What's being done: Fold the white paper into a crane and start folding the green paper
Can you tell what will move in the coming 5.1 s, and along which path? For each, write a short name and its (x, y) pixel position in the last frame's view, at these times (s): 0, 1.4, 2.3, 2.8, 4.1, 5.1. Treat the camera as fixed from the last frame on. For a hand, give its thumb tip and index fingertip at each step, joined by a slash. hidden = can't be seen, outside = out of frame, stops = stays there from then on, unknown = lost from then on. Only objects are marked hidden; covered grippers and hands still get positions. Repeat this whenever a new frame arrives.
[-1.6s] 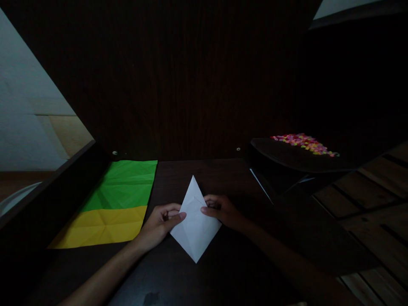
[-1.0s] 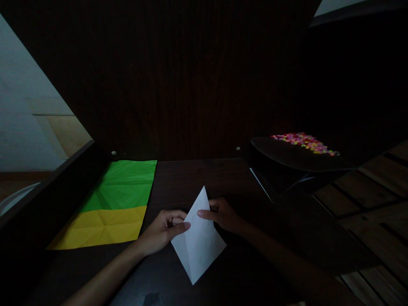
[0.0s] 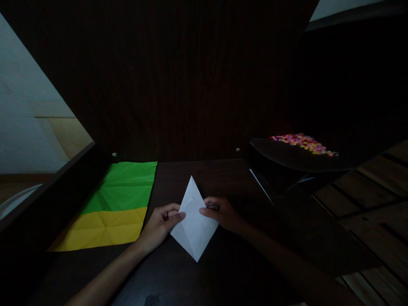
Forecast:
folded white origami paper: (194, 220) (191, 240) (187, 219) (195, 216) stops
left hand: (188, 214)/(188, 216) (192, 218)/(190, 225) (181, 203)/(176, 193) (181, 215)/(189, 211) (190, 234)/(187, 224) (179, 225)/(191, 206)
right hand: (200, 212)/(200, 212) (197, 223)/(196, 227) (201, 211)/(198, 203) (207, 206)/(202, 206) (213, 221)/(195, 204) (209, 219)/(199, 194)

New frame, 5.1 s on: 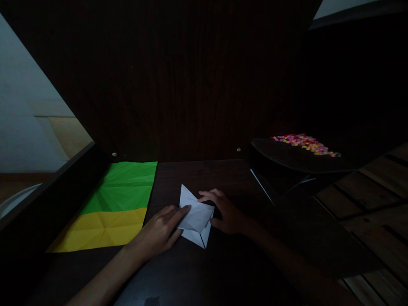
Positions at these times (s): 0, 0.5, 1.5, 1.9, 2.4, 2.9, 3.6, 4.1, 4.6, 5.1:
folded white origami paper: (195, 218) (191, 219) (192, 222) (195, 224) (199, 224) (200, 223) (201, 224) (201, 223) (201, 225) (205, 235)
left hand: (179, 226)/(191, 207) (178, 219)/(187, 201) (181, 213)/(184, 206) (185, 213)/(189, 207) (182, 229)/(190, 204) (189, 225)/(190, 204) (192, 226)/(192, 203) (192, 225)/(192, 204) (191, 224)/(194, 206) (191, 232)/(199, 210)
right hand: (209, 220)/(199, 195) (206, 219)/(197, 204) (204, 212)/(198, 207) (200, 210)/(199, 208) (203, 211)/(201, 205) (203, 211)/(201, 206) (205, 221)/(200, 206) (199, 224)/(198, 203) (199, 220)/(197, 203) (200, 220)/(198, 213)

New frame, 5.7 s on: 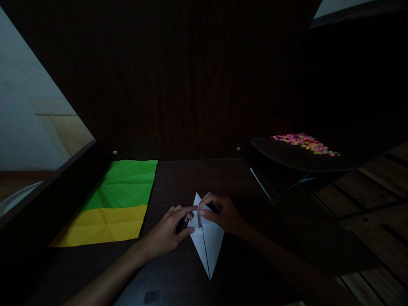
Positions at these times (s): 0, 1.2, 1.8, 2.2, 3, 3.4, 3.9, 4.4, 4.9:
folded white origami paper: (205, 232) (204, 232) (205, 232) (198, 225) (193, 225) (191, 226) stops
left hand: (192, 230)/(199, 208) (196, 225)/(193, 230) (195, 227)/(193, 230) (187, 221)/(187, 225) (189, 216)/(188, 219) (188, 218)/(189, 218) (188, 218)/(190, 215) (185, 216)/(186, 202) (194, 230)/(189, 206)
right hand: (200, 212)/(199, 212) (198, 218)/(195, 207) (201, 207)/(201, 200) (209, 200)/(200, 199) (209, 212)/(196, 209) (204, 216)/(194, 209) (203, 221)/(194, 205) (198, 221)/(193, 204) (197, 220)/(199, 217)

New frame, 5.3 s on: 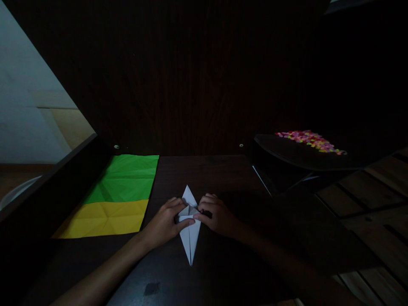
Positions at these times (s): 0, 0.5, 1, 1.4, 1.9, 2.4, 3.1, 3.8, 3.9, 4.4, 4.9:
left hand: (195, 220)/(192, 216) (189, 216)/(189, 219) (187, 215)/(181, 222) (186, 215)/(181, 223) (186, 215)/(180, 224) (191, 217)/(182, 221) (195, 224)/(191, 214) (195, 225)/(188, 217) (196, 225)/(188, 218) (202, 237)/(189, 217) (193, 219)/(188, 218)
right hand: (194, 216)/(199, 217) (192, 216)/(201, 217) (193, 215)/(203, 217) (194, 215)/(205, 218) (194, 215)/(205, 218) (193, 215)/(203, 217) (197, 215)/(204, 217) (198, 220)/(202, 218) (198, 221)/(202, 217) (199, 224)/(201, 218) (196, 215)/(203, 216)

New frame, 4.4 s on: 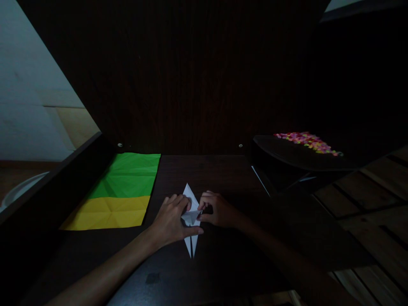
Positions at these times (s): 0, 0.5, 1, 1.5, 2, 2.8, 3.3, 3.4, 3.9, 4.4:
folded white origami paper: (191, 218) (190, 219) (192, 220) (192, 222) (193, 222) (192, 226) (191, 227) (191, 229) (186, 234) (186, 236)
left hand: (201, 232)/(188, 213) (193, 215)/(187, 214) (194, 212)/(190, 217) (194, 215)/(193, 213) (196, 215)/(196, 213) (197, 215)/(193, 220) (197, 217)/(193, 222) (198, 218)/(195, 221) (199, 220)/(188, 226) (199, 221)/(189, 227)
right hand: (198, 220)/(200, 214) (196, 211)/(202, 212) (190, 210)/(200, 214) (187, 204)/(185, 206) (189, 202)/(192, 206) (188, 202)/(192, 205) (188, 203)/(191, 203) (188, 202)/(190, 202) (187, 207)/(192, 206) (187, 208)/(192, 208)

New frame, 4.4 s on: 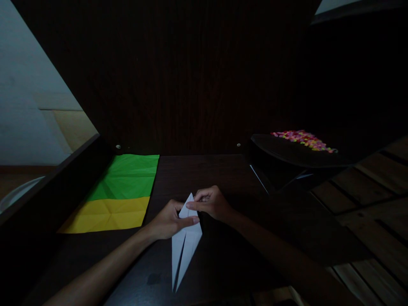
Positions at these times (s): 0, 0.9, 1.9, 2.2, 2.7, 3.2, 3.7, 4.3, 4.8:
folded white origami paper: (187, 235) (182, 231) (178, 237) (177, 237) (178, 236) (180, 234) (189, 222) stops
left hand: (199, 220)/(189, 227) (198, 210)/(191, 218) (198, 218)/(183, 224) (198, 221)/(185, 228) (198, 220)/(187, 226) (197, 209)/(195, 214) (188, 197)/(187, 198) (189, 197)/(190, 197) (187, 195)/(187, 196)
right hand: (186, 207)/(191, 207) (186, 203)/(196, 206) (187, 204)/(198, 206) (189, 203)/(201, 207) (191, 196)/(199, 207) (191, 195)/(198, 205) (189, 204)/(194, 208) stops

